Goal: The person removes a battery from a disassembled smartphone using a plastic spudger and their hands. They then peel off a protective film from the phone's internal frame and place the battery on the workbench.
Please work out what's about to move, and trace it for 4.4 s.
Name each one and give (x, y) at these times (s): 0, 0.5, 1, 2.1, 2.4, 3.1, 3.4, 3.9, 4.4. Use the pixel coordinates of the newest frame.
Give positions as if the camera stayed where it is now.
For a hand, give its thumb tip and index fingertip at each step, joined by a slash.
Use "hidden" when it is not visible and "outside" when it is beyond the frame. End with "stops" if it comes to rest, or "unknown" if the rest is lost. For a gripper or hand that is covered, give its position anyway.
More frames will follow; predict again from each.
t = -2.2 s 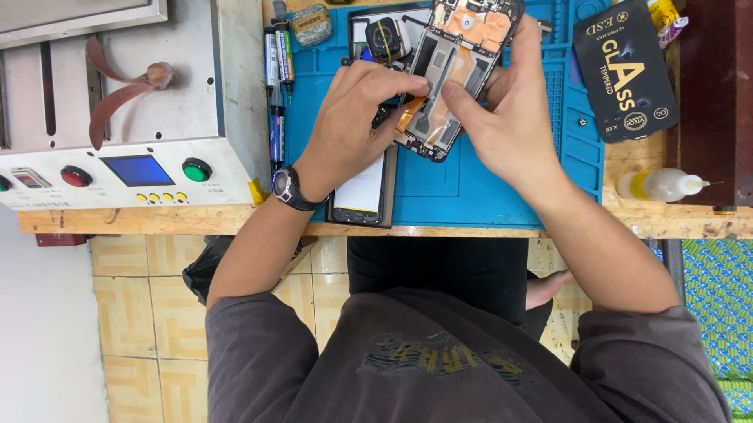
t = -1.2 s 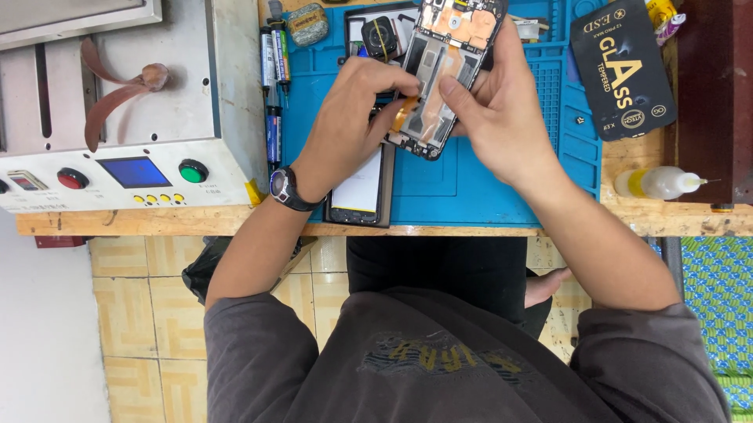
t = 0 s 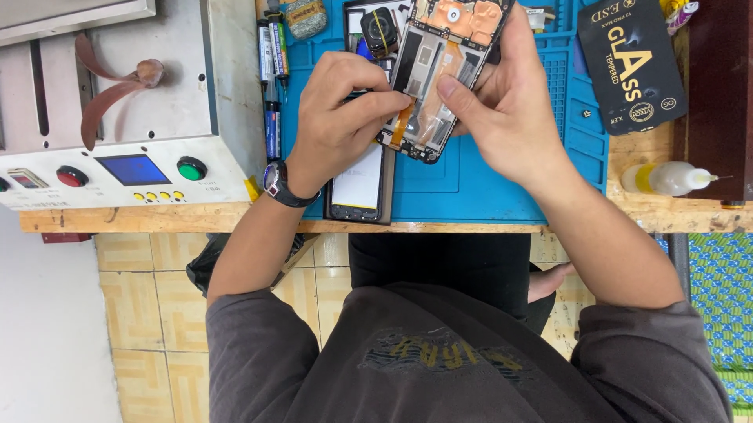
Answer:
disassembled smartphone frame with orange flex cable: (442, 71) (443, 73) (442, 76) (435, 78) (433, 76) (446, 60) (451, 60) (453, 59) (460, 58)
left hand: (403, 102)/(404, 97) (404, 107)/(408, 103) (408, 113)/(410, 110) (398, 98)/(402, 95) (394, 95)/(401, 93) (405, 94)/(399, 76) (410, 103)/(397, 85) (405, 100)/(396, 85) (402, 99)/(398, 92)
right hand: (438, 79)/(472, 3) (439, 78)/(473, 1) (442, 74)/(466, 5) (429, 91)/(446, 23) (428, 89)/(443, 29) (414, 97)/outside (417, 90)/(428, 79) (431, 76)/(444, 72) (430, 85)/(439, 83)

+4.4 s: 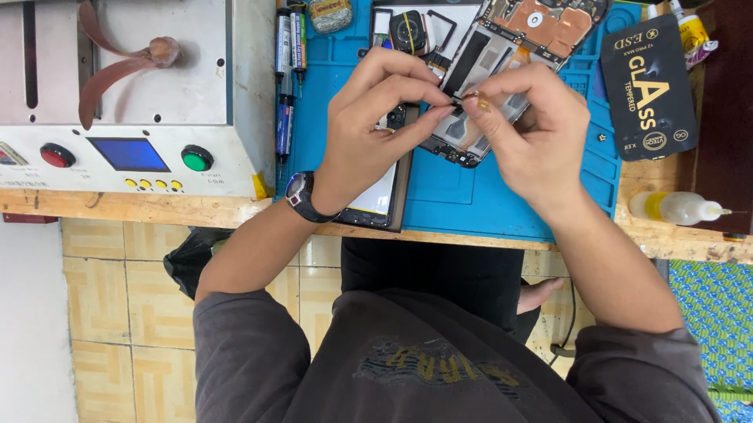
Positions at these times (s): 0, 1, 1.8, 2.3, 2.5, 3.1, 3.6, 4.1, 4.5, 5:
left hand: (447, 106)/(445, 99) (446, 110)/(443, 103) (443, 108)/(444, 102) (448, 108)/(448, 108) (449, 107)/(449, 108) (451, 109)/(451, 112) (452, 116)/(451, 125) (457, 123)/(457, 101) (459, 119)/(468, 96) (460, 117)/(465, 101)
right hand: (470, 94)/(481, 94) (468, 103)/(479, 101) (470, 99)/(483, 101) (471, 96)/(485, 98) (470, 94)/(485, 97) (469, 87)/(481, 92) (472, 85)/(484, 89) (487, 73)/(501, 76) (476, 81)/(491, 82) (473, 83)/(491, 89)

